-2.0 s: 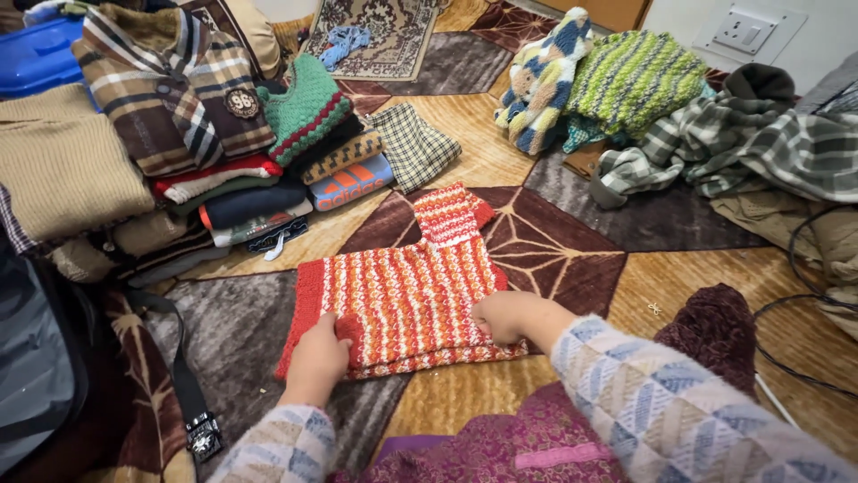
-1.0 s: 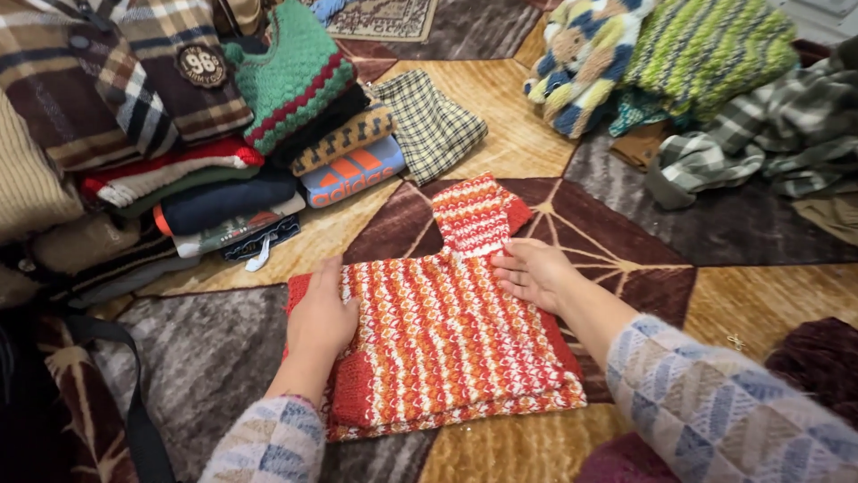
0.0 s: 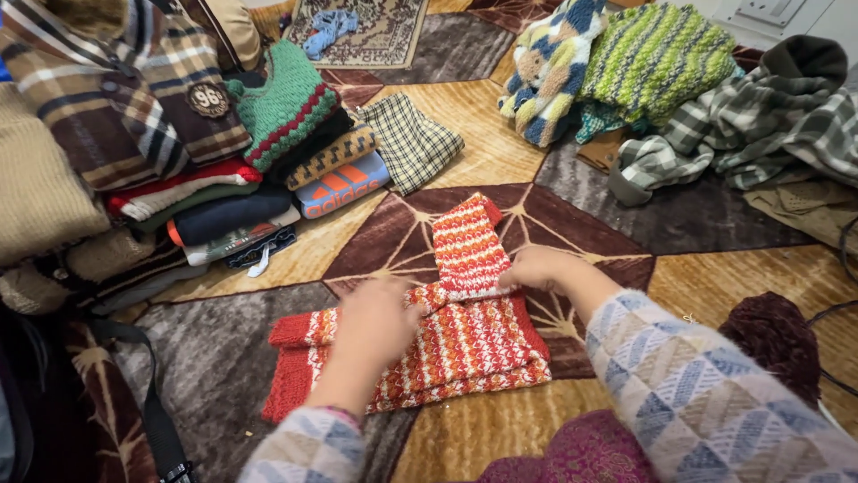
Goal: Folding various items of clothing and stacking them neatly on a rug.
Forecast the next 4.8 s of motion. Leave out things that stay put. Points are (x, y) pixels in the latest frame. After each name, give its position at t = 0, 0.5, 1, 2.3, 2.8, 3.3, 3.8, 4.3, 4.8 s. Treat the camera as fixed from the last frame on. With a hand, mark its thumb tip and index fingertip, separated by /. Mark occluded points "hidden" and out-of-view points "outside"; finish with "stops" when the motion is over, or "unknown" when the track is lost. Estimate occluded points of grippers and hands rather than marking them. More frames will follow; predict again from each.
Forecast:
red, orange and white knitted sweater: (422, 342) (422, 342) (422, 344) (404, 339) (408, 341) stops
left hand: (419, 310)/(405, 287) (453, 346)/(451, 296) (444, 334)/(455, 311) (356, 339)/(310, 329) (334, 342)/(278, 316) (421, 336)/(403, 299) (358, 334)/(327, 304) (449, 358)/(400, 305) (435, 349)/(385, 306)
right hand: (494, 284)/(513, 281) (486, 264)/(480, 250) (468, 260)/(485, 247) (466, 291)/(468, 287) (464, 282)/(457, 267) (407, 348)/(409, 297) (462, 306)/(473, 270) (440, 337)/(430, 330) (433, 329)/(436, 327)

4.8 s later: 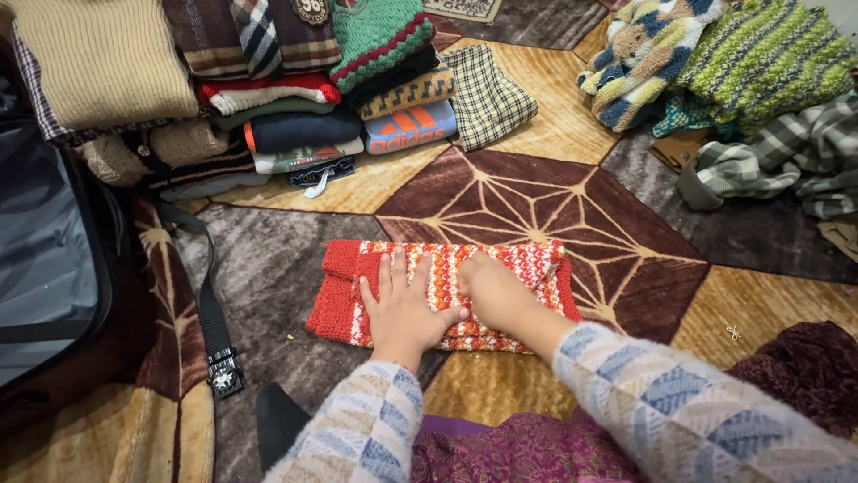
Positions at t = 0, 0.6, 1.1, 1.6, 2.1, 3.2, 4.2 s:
red, orange and white knitted sweater: (442, 297) (442, 295) (442, 296) (439, 293) (446, 291) (440, 262) (351, 272)
right hand: (464, 289)/(467, 287) (461, 293)/(468, 284) (476, 277)/(479, 271) (487, 262)/(494, 263) (609, 250)/(608, 246) (478, 232)/(469, 229) (394, 270)/(382, 249)

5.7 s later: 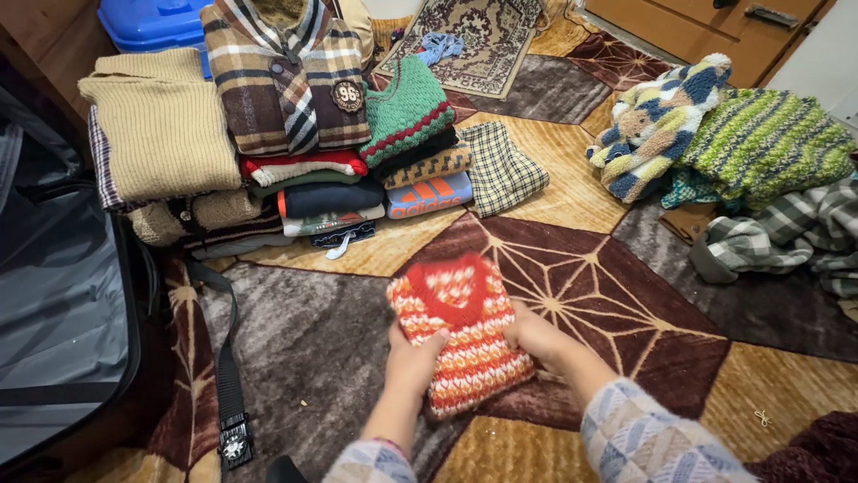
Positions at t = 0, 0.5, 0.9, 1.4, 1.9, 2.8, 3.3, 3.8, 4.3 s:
red, orange and white knitted sweater: (460, 335) (456, 328) (449, 336) (464, 315) (522, 237) (494, 142) (512, 143) stops
green and white plaid pants: (780, 235) (780, 235) (780, 235) (780, 235) (780, 235) (780, 235) (780, 235) (780, 213) (658, 306)
left hand: (449, 321)/(408, 314) (417, 308)/(407, 295) (403, 322)/(392, 322) (427, 304)/(451, 314) (497, 262)/(478, 247) (492, 141)/(468, 139) (523, 251)/(490, 229) (525, 289)/(547, 303) (408, 314)/(382, 256)
right hand: (503, 343)/(496, 288) (484, 286)/(481, 274) (476, 295)/(493, 309) (496, 289)/(483, 295) (557, 245)/(546, 247) (494, 153)/(488, 140) (558, 214)/(574, 186) (602, 262)/(589, 264) (408, 380)/(386, 367)

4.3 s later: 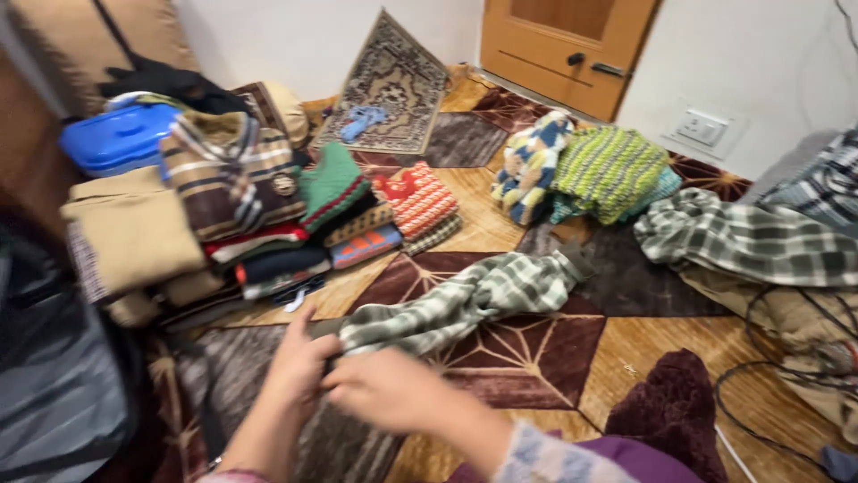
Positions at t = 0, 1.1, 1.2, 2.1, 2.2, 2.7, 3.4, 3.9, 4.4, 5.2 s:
green and white plaid pants: (463, 302) (453, 290) (459, 294) (443, 306) (442, 307) (428, 308) (389, 310) (374, 296) (358, 259) (395, 287)
left hand: (340, 345)/(319, 303) (354, 339)/(359, 340) (358, 337)/(360, 336) (362, 352)/(370, 326) (350, 347)/(354, 334) (365, 355)/(367, 369) (200, 330)/(216, 346) (179, 337)/(156, 326) (135, 361)/(89, 348) (367, 342)/(378, 336)
right hand: (335, 389)/(321, 386) (398, 334)/(393, 325) (408, 338)/(395, 328) (425, 366)/(409, 343) (417, 378)/(409, 346) (429, 314)/(425, 328) (522, 321)/(547, 270) (527, 257)/(511, 248) (523, 225)/(524, 200) (433, 327)/(431, 333)

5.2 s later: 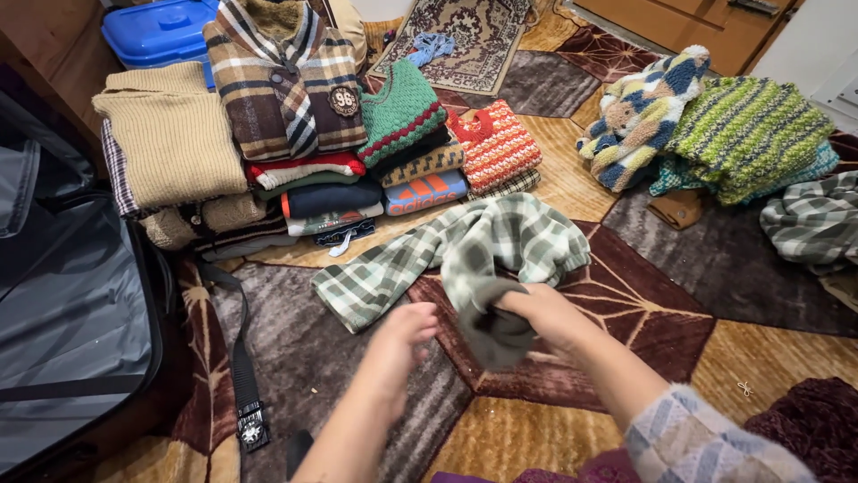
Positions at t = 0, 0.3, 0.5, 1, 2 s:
green and white plaid pants: (469, 252) (467, 257) (469, 257) (458, 272) (492, 270)
left hand: (423, 313)/(435, 306) (430, 303)/(434, 282) (406, 293)/(440, 272) (387, 321)/(383, 312) (313, 331)/(298, 306)
right hand: (501, 306)/(496, 312) (482, 319)/(454, 290) (483, 304)/(471, 278) (472, 356)/(494, 355) (696, 246)/(672, 216)

